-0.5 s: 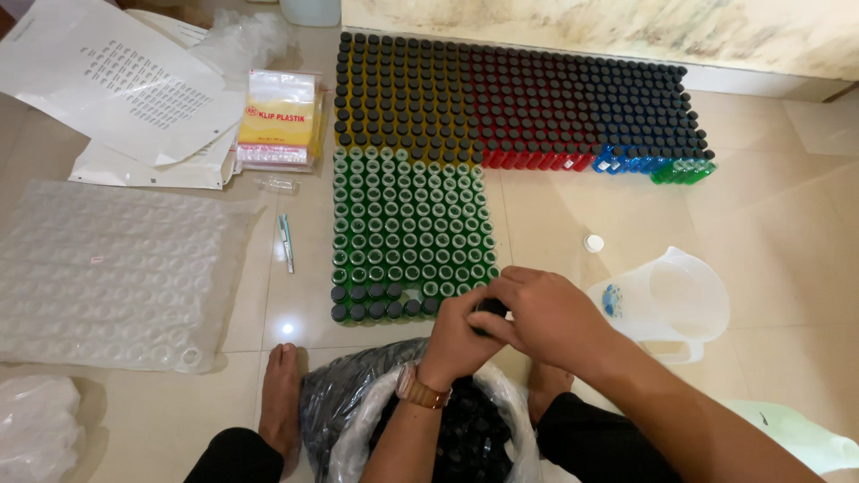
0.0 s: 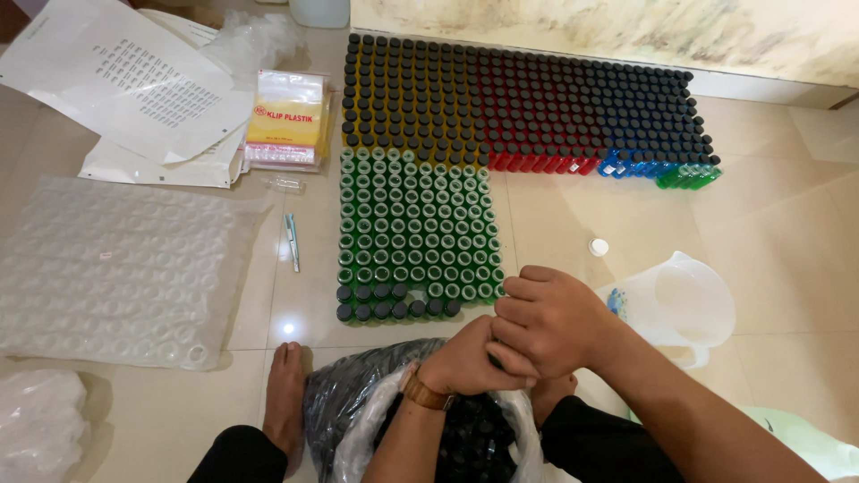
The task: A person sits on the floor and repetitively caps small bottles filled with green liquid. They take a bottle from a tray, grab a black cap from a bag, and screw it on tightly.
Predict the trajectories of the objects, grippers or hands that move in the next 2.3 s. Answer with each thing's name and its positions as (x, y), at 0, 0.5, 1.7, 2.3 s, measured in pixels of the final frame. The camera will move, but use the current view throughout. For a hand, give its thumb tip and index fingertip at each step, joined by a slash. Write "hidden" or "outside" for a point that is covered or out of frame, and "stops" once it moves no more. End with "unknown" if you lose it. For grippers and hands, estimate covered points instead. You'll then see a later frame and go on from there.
small green bottle with black cap: (494, 360) hidden (469, 276) (420, 283)
left hand: (531, 381)/(530, 377) (519, 342)/(503, 352) (486, 288)/(477, 266) (431, 293)/(426, 276)
right hand: (488, 357)/(516, 342) (490, 315)/(516, 320) (508, 291)/(539, 299) (494, 391)/(514, 372)

